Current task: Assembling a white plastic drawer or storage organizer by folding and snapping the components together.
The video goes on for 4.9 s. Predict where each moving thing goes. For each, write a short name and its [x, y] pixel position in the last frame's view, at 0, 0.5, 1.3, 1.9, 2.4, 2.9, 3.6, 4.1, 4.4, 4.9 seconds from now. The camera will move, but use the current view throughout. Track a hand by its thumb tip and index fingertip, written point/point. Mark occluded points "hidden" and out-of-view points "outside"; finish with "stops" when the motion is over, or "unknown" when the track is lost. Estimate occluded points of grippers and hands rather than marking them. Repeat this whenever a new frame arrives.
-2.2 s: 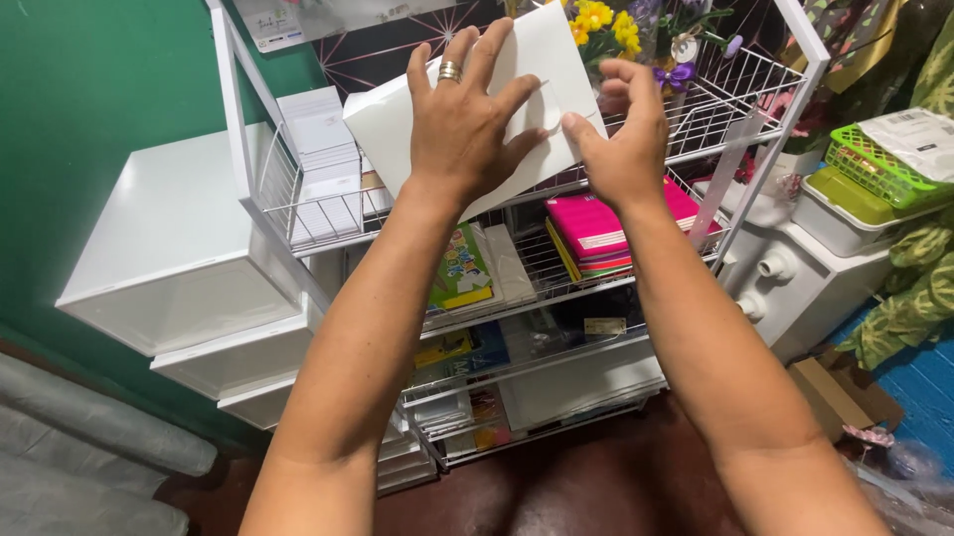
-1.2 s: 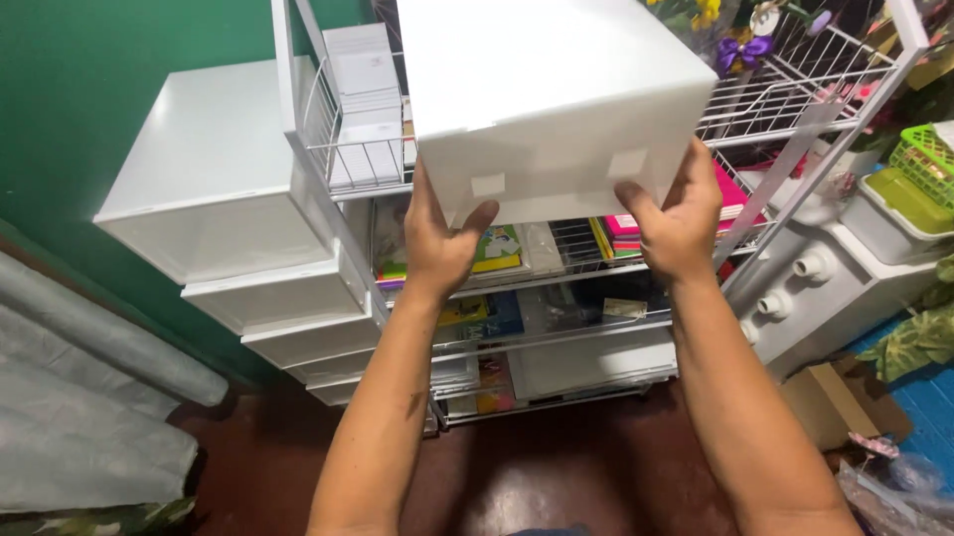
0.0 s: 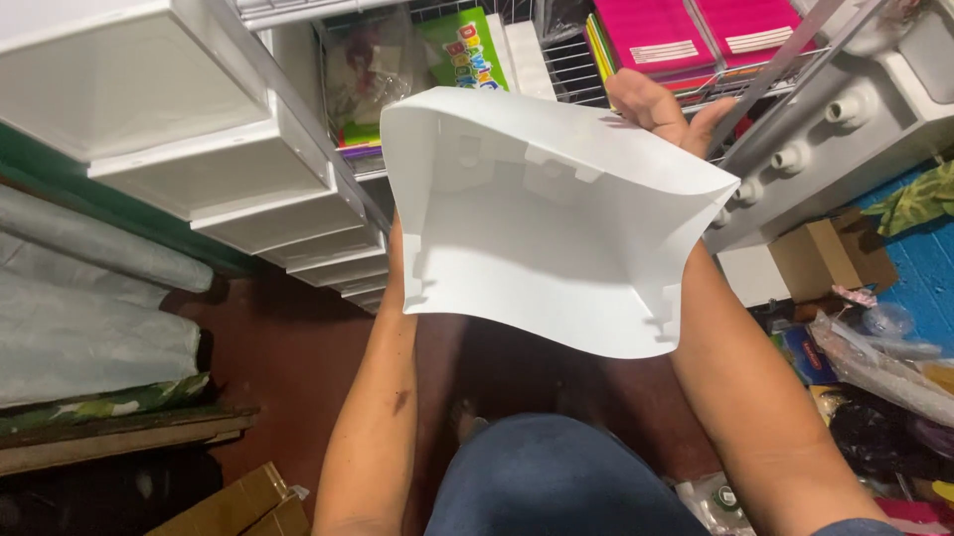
assembled white plastic box: [544, 223] [534, 259] [443, 304] [418, 267] [425, 285] [431, 288] [434, 286] [431, 289] [426, 293] [373, 325]
left hand: [482, 244]/[461, 190] [455, 292]/[424, 225] [383, 331]/[371, 315] [369, 307]/[346, 297] [357, 305]/[334, 296] [345, 307]/[319, 299] [376, 321]/[373, 322] [370, 317]/[364, 316] [365, 321]/[368, 329] [435, 288]/[414, 284]
right hand: [731, 107]/[620, 77] [645, 180]/[574, 202] [477, 245]/[465, 261] [422, 270]/[420, 239] [435, 286]/[430, 258] [448, 290]/[440, 262] [443, 284]/[447, 279] [438, 282]/[449, 282] [439, 280]/[450, 282] [496, 230]/[497, 232]

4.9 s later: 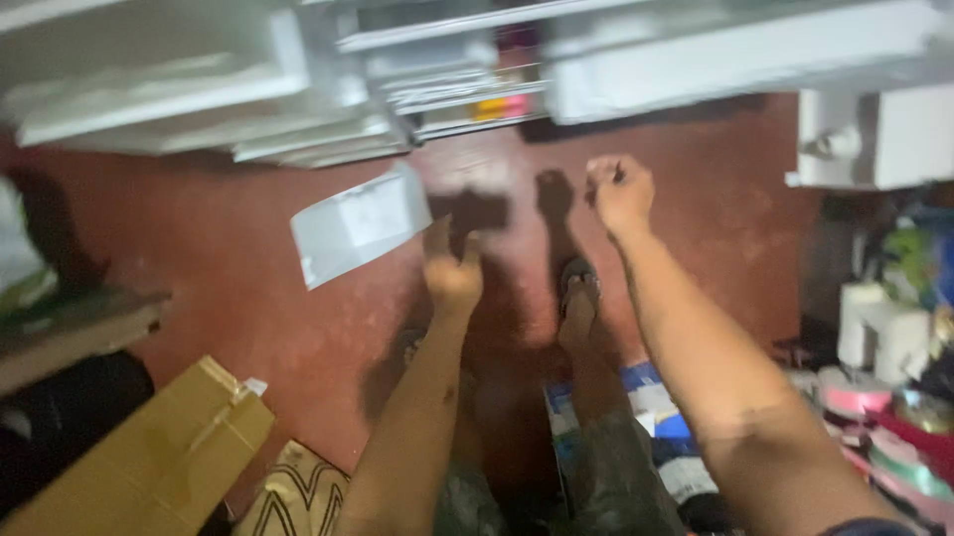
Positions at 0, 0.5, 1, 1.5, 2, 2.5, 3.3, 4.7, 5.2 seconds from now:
flat white foldable plastic sheet: [730, 63] [730, 63] [758, 135] [749, 167] [761, 179] outside outside hidden outside
left hand: [472, 233]/[442, 216] [621, 111]/[580, 95] [621, 141]/[602, 142] [616, 192]/[609, 196] [627, 186]/[610, 166] [714, 261]/[660, 171] unknown
right hand: [592, 165]/[591, 169] [725, 118]/[718, 110] [736, 157]/[736, 156] [745, 184]/[740, 181] [790, 205]/[789, 190] outside unknown

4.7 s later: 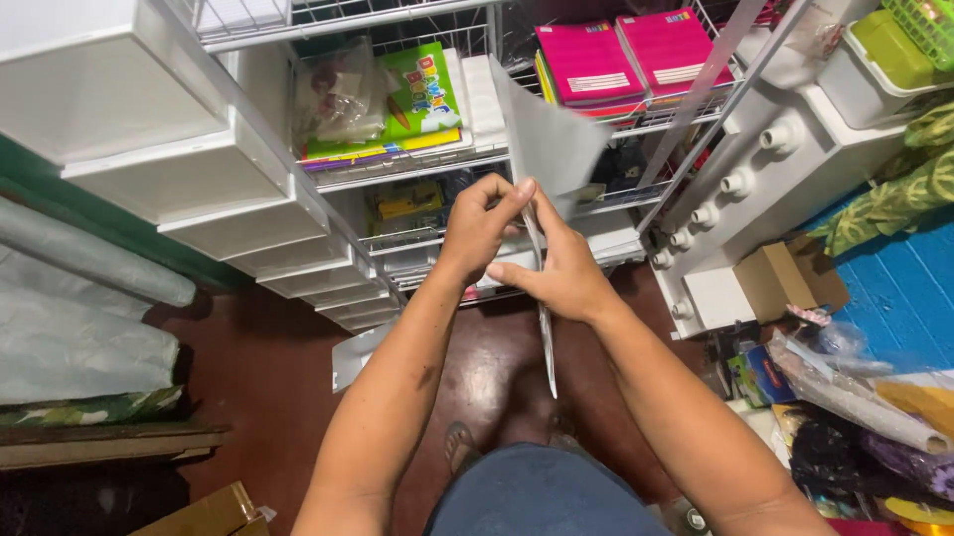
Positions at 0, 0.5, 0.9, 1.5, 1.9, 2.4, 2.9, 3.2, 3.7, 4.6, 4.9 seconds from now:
flat white foldable plastic sheet: [544, 186] [537, 233] [549, 233] [535, 253] [528, 255] [534, 294] [561, 327] [590, 310] [556, 339] [526, 343] [516, 335]
left hand: [527, 186]/[523, 207] [520, 184]/[527, 194] [487, 175]/[530, 172] [522, 219]/[513, 213] [511, 258]/[510, 253] [529, 278]/[533, 254] [535, 268]/[563, 247] [514, 204]/[553, 187] [497, 270]/[519, 259] [499, 269]/[498, 210] [498, 251]/[493, 240]
right hand: [492, 276]/[532, 176] [528, 246]/[546, 192] [536, 228]/[562, 178] [556, 231]/[573, 205] [555, 221]/[560, 205] [471, 286]/[476, 229] [540, 313]/[533, 234] [521, 286]/[533, 191] [501, 321]/[507, 245] [505, 273]/[538, 274] [508, 260]/[529, 255]

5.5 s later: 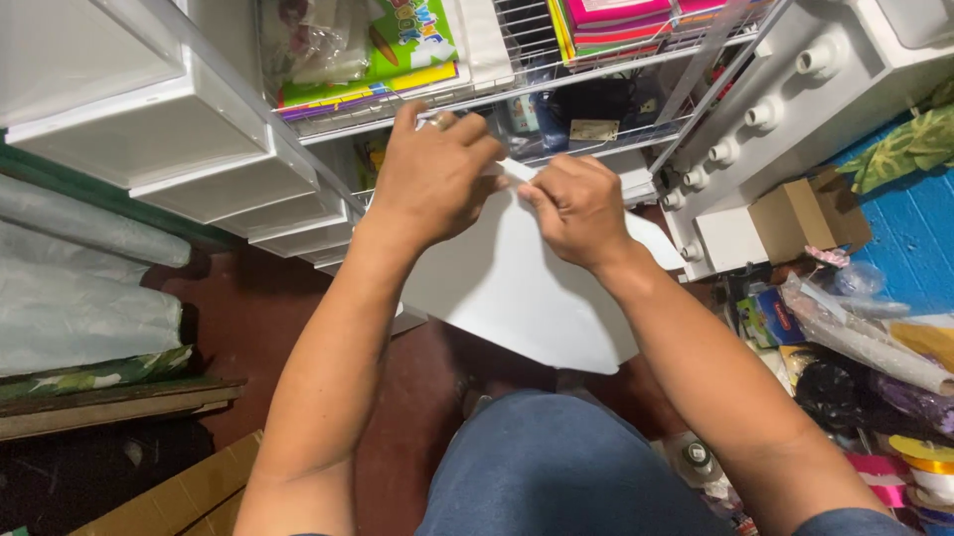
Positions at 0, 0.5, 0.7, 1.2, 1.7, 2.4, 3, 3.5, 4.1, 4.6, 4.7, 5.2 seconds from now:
flat white foldable plastic sheet: [525, 261] [523, 227] [522, 235] [511, 230] [506, 236] [508, 255] [514, 256] [532, 235] [563, 240] [578, 238] [586, 241] [598, 236]
left hand: [503, 180]/[493, 162] [471, 157]/[462, 154] [470, 154]/[455, 157] [461, 169]/[465, 172] [481, 176]/[483, 180] [544, 175]/[534, 178] [548, 172]/[537, 173] [540, 164]/[528, 171] [526, 164]/[517, 163] [529, 161]/[519, 165] [536, 164]/[526, 163] [515, 156]/[501, 160]
right hand: [524, 186]/[536, 192] [539, 203]/[544, 162] [535, 187]/[545, 176] [536, 185]/[547, 170] [574, 177]/[584, 160] [571, 173]/[587, 170] [573, 169]/[577, 158] [564, 166]/[575, 163] [573, 158]/[593, 163] [563, 157]/[574, 161] [545, 162]/[562, 163] [575, 153]/[594, 158]

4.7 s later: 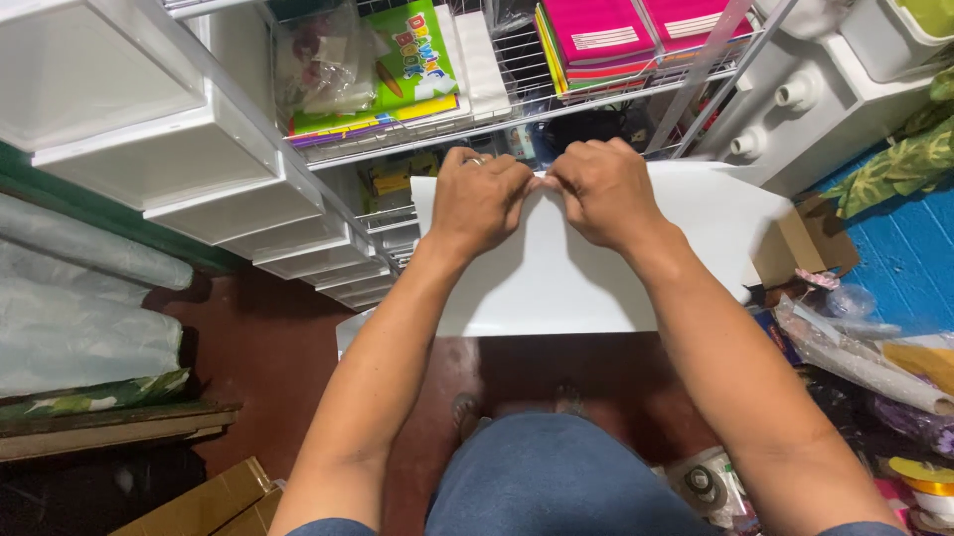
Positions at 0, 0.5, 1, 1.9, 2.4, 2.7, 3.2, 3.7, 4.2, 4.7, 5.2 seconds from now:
flat white foldable plastic sheet: [581, 256] [593, 252] [588, 264] [568, 173] [584, 225] [590, 221] [553, 230] [541, 231] [540, 261] [523, 270] [528, 270]
left hand: [534, 184]/[524, 184] [515, 177]/[502, 181] [525, 177]/[505, 185] [457, 194]/[407, 133] [518, 234]/[499, 156] [512, 222]/[492, 185] [543, 216]/[517, 196] [560, 239]/[525, 141] [571, 205]/[559, 163] [568, 203]/[564, 179] [572, 200]/[568, 176]
right hand: [543, 183]/[559, 184] [570, 175]/[588, 180] [549, 184]/[560, 186] [668, 133]/[664, 134] [683, 144]/[674, 148] [684, 139]/[676, 146] [596, 187]/[601, 143] [579, 178]/[580, 172] [579, 179]/[570, 139] [579, 185]/[578, 162] [578, 182]/[575, 161]

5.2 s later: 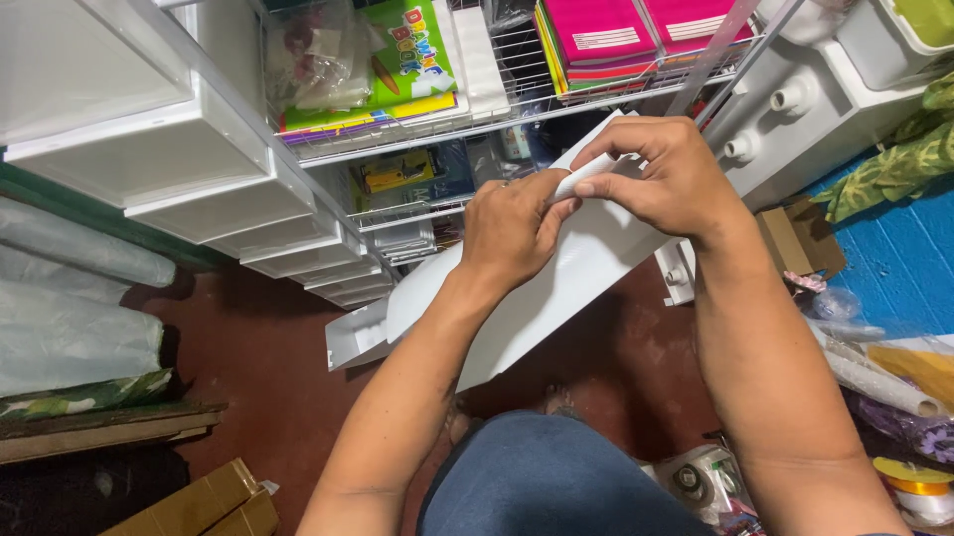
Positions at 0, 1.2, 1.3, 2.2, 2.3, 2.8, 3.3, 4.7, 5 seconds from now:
flat white foldable plastic sheet: [529, 275] [567, 231] [566, 232] [511, 259] [512, 257] [498, 267] [456, 250] [530, 227] [553, 234]
left hand: [574, 204]/[571, 179] [554, 242]/[528, 175] [555, 241]/[531, 177] [570, 209]/[545, 215] [565, 209]/[549, 209] [520, 215]/[535, 208] [500, 218]/[516, 214] [609, 164]/[598, 165] [602, 162]/[608, 157]
right hand: [583, 187]/[580, 166] [674, 126]/[678, 135] [677, 128]/[682, 136] [594, 197]/[601, 182] [568, 209]/[578, 200] [560, 204]/[566, 203] [561, 206]/[589, 203] [657, 146]/[672, 146] [654, 143]/[657, 140]

